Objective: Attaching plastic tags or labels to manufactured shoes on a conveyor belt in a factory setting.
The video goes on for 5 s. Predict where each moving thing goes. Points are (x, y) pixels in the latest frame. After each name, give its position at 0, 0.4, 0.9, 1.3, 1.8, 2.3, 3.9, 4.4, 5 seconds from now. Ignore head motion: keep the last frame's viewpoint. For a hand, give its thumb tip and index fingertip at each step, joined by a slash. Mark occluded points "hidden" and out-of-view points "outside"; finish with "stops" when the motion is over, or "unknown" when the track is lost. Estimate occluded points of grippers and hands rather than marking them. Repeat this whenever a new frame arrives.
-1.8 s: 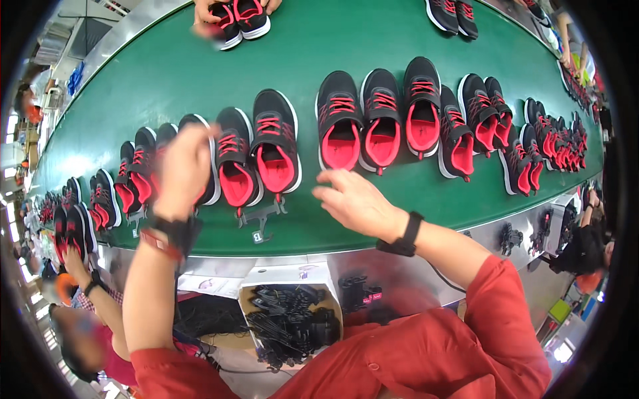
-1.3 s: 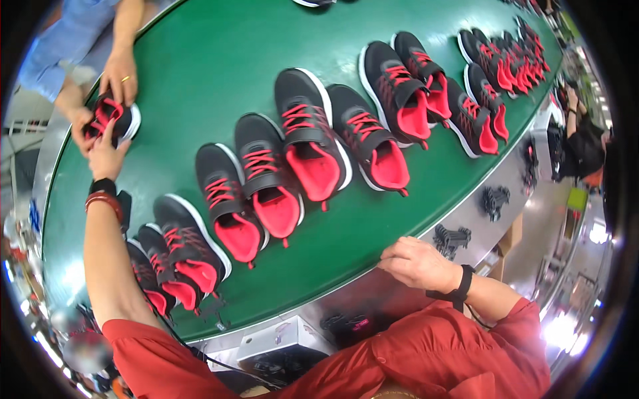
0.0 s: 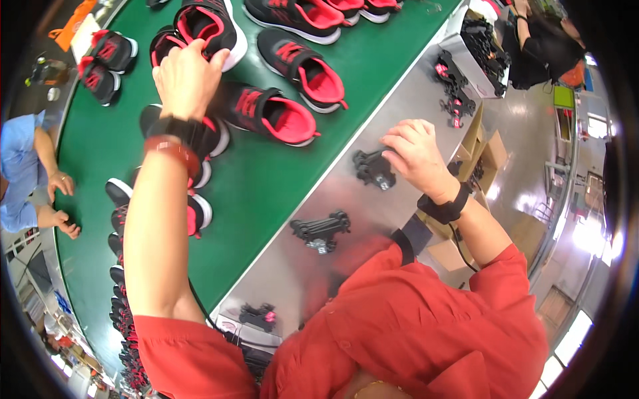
black and red sneaker: (127, 274) (127, 274) (127, 274) (126, 282) (125, 293) (130, 290) (123, 300) stops
black and red sneaker: (129, 259) (129, 259) (129, 259) (129, 259) (129, 259) (131, 266) (127, 290) stops
black and red sneaker: (124, 237) (124, 237) (124, 237) (124, 237) (124, 237) (124, 237) (140, 236) (146, 234) (149, 238)
black and red sneaker: (192, 212) (192, 212) (192, 212) (192, 212) (192, 212) (192, 212) (192, 212) (192, 212) (155, 221)
black and red sneaker: (168, 48) (183, 72) stops
black and red sneaker: (210, 28) (177, 92) stops
black plastic hanger tag: hidden hidden (217, 274) (158, 317) (156, 327) (151, 311) hidden (149, 326) (149, 326)
black plastic hanger tag: hidden hidden hidden hidden hidden hidden (332, 214) (185, 277) (182, 279)
left hand: (224, 53)/(200, 44) (168, 111)/(160, 84) (154, 314)/(147, 303) (154, 293)/(149, 284) (166, 301)/(160, 289) (168, 302)/(166, 289) (172, 266)/(165, 257) (176, 265)/(170, 256) (185, 283)/(177, 261)
right hand: (389, 158)/(387, 142) (392, 168)/(385, 154) (255, 242)/(257, 236) (175, 296)/(175, 292) (172, 304)/(179, 308) (170, 277)/(163, 276) (364, 204)/(361, 193) (196, 270)/(199, 266) (179, 263)/(168, 253)

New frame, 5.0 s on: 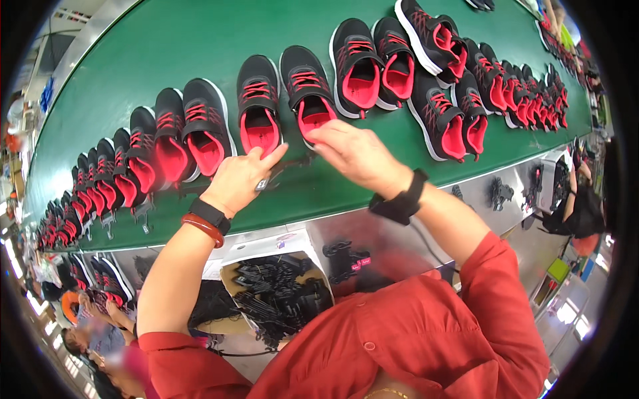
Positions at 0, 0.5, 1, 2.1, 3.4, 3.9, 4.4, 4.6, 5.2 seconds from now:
black and red sneaker: (308, 95) (301, 95) (304, 92) (277, 105) stops
black and red sneaker: (355, 68) (355, 68) (355, 68) (348, 82) (323, 85) (312, 88) (308, 88) (295, 85) (282, 82)
black and red sneaker: (393, 63) (393, 63) (393, 63) (393, 63) (393, 63) (361, 68) (358, 66) (349, 73) (337, 84)
black and red sneaker: (437, 118) (437, 118) (437, 118) (437, 118) (437, 118) (437, 118) (437, 118) (437, 118) (406, 121)
black plastic hanger tag: (283, 171) (283, 164) (288, 163) hidden (253, 177) stops
black plastic hanger tag: hidden hidden hidden (473, 204) (352, 165) (351, 129) (348, 140) (338, 148) (338, 148)
left hand: (261, 178)/(282, 149) (256, 176)/(272, 159) (258, 180)/(274, 163) (333, 134)/(341, 118) (322, 154)/(353, 126) (312, 146)/(328, 131) (311, 154)/(328, 136) (291, 164)/(312, 146) (396, 172)/(403, 159)
right hand: (319, 151)/(312, 131) (314, 149)/(316, 147) (311, 146)/(314, 147) (474, 218)/(481, 207) (348, 163)/(350, 176) (369, 123)/(368, 114) (357, 124)/(356, 120) (364, 137)/(361, 121) (476, 218)/(482, 208)

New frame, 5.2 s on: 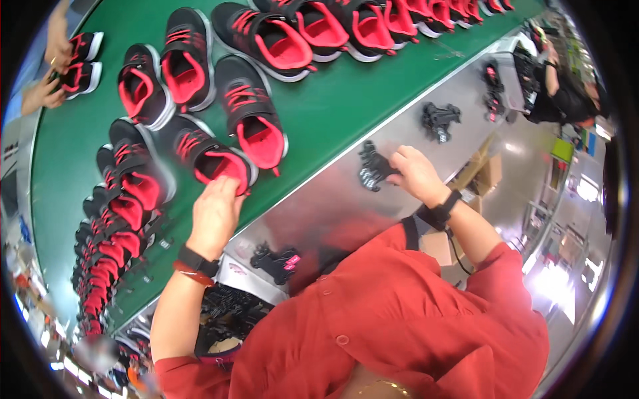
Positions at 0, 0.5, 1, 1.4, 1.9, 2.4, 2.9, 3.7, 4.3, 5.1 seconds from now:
black and red sneaker: (208, 155) (206, 153) (207, 157) (204, 161) (202, 165) (201, 167) (202, 170) (176, 184) stops
black and red sneaker: (250, 112) (250, 112) (250, 112) (250, 113) (248, 118) (251, 113) (238, 130) (212, 136) stops
black and red sneaker: (143, 88) (143, 88) (143, 88) (143, 88) (143, 88) (143, 88) (143, 88) (131, 101) (111, 130) (118, 120)
black and red sneaker: (188, 60) (188, 60) (188, 60) (188, 60) (188, 60) (188, 60) (188, 60) (188, 60) (188, 60) (175, 72)
black plastic hanger tag: (377, 170) (290, 193) (262, 213) (270, 189) (264, 191) (256, 192) (260, 216) stops
black plastic hanger tag: hidden hidden hidden hidden hidden hidden hidden (364, 124) (176, 147) (158, 140)
left hand: (239, 198)/(236, 185) (239, 197)/(237, 183) (235, 201)/(235, 180) (240, 213)/(251, 179) (239, 216)/(245, 197) (233, 220)/(239, 199) (241, 218)/(249, 194) (133, 143)/(130, 126) (146, 157)/(138, 143) (128, 168)/(128, 145)
right hand: (392, 179)/(396, 165) (303, 200)/(297, 196) (267, 218)/(259, 217) (294, 165)/(278, 156) (279, 177)/(278, 167) (268, 170)/(275, 168) (288, 173)/(271, 165) (377, 127)/(372, 119) (171, 155)/(164, 138) (185, 126)/(173, 116)

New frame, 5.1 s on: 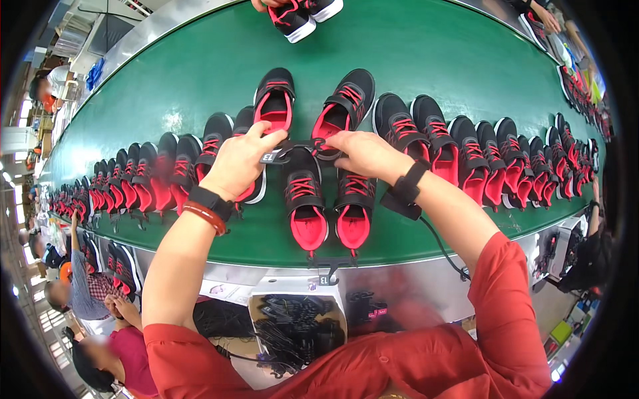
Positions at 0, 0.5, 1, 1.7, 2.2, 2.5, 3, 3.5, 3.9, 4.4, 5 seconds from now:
black and red sneaker: (274, 105) (272, 110) (291, 117) (279, 128) stops
black and red sneaker: (342, 110) (337, 95) (370, 96) (315, 119) stops
black and red sneaker: (399, 130) (399, 130) (399, 130) (399, 130) (386, 149) (384, 146) (376, 145) (369, 146) (366, 148) (364, 145) (349, 146)
black and red sneaker: (434, 137) (434, 137) (434, 137) (434, 137) (434, 137) (434, 137) (434, 137) (406, 143) (409, 145) (418, 155) (408, 163)
black and red sneaker: (467, 158) (467, 158) (467, 158) (467, 158) (467, 158) (467, 158) (467, 158) (467, 158) (467, 158) (467, 158) (427, 174)
black plastic hanger tag: (290, 149) (300, 147) (306, 156) (279, 172) stops
black plastic hanger tag: hidden hidden hidden hidden (493, 269) (464, 237) (420, 222) (420, 206) (414, 208) (420, 219) (420, 219)
left hand: (261, 152)/(280, 136) (269, 160)/(279, 149) (277, 161)/(289, 149) (395, 195)/(410, 170) (377, 194)/(388, 182) (380, 193)/(386, 182) (375, 199)/(392, 184) (367, 207)/(379, 195) (366, 209)/(371, 202) (357, 217)/(381, 202) (401, 211)/(412, 202)
right hand: (333, 161)/(328, 145) (331, 153)/(336, 135) (336, 138)/(337, 139) (497, 259)/(500, 252) (485, 283)/(490, 280) (433, 236)/(428, 238) (395, 212)/(394, 231) (420, 194)/(417, 186) (415, 198)/(417, 188) (427, 200)/(425, 185) (482, 278)/(491, 273)

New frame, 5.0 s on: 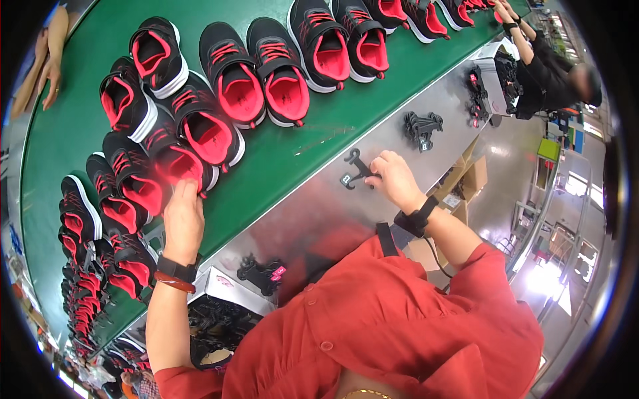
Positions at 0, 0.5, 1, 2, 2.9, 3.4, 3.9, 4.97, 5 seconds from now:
black and red sneaker: (178, 155) (175, 154) (179, 155) (172, 158) (161, 188) stops
black and red sneaker: (208, 122) (208, 122) (208, 122) (211, 121) (186, 149) stops
black and red sneaker: (127, 100) (127, 100) (127, 100) (127, 100) (127, 100) (114, 118) (104, 129) (93, 143) (95, 141)
black plastic hanger tag: (357, 170) (239, 192) (227, 202) (214, 190) (202, 225) stops
black plastic hanger tag: hidden hidden hidden hidden hidden (431, 119) (300, 111) (148, 204) (147, 202)
left hand: (192, 198)/(194, 183) (194, 198)/(194, 184) (197, 199)/(196, 186) (196, 218)/(202, 192) (170, 236)/(186, 198) (109, 157)/(95, 126) (118, 169)/(116, 151) (126, 186)/(123, 162) (124, 188)/(119, 159)
right hand: (370, 182)/(377, 172) (247, 199)/(257, 201) (229, 211)/(235, 213) (239, 163)/(231, 154) (327, 143)/(326, 135) (439, 122)/(439, 111) (308, 94)/(302, 93) (152, 195)/(156, 202) (151, 193)/(155, 200)

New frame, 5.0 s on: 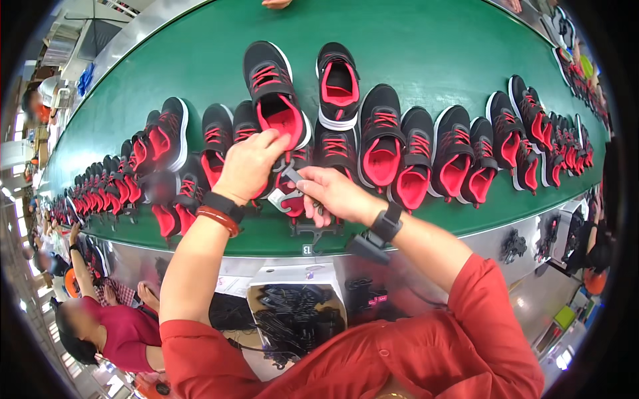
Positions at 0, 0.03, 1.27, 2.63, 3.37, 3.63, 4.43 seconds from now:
black and red sneaker: (380, 135) (380, 135) (380, 135) (344, 134) (341, 137) (338, 140) (335, 146)
black and red sneaker: (412, 158) (412, 158) (412, 158) (412, 158) (412, 158) (380, 155) (378, 146)
black and red sneaker: (275, 95) (278, 95) (267, 97) (252, 97) stops
black and red sneaker: (337, 86) (337, 86) (342, 77) (301, 91) stops
black plastic hanger tag: (290, 183) (290, 181) (299, 140) (278, 138) stops
black plastic hanger tag: hidden hidden hidden (502, 241) (336, 222) (338, 223) (345, 208)
left hand: (274, 153)/(290, 133) (270, 153)/(289, 128) (276, 150)/(291, 136) (321, 188)/(335, 171) (325, 197)/(346, 187) (324, 210)/(348, 193) (310, 212)/(326, 198)
right hand: (301, 180)/(293, 186) (301, 177)/(294, 184) (329, 133)/(330, 118) (504, 248)/(508, 244) (345, 223)/(342, 225) (387, 206)/(379, 188) (378, 202)/(381, 194)

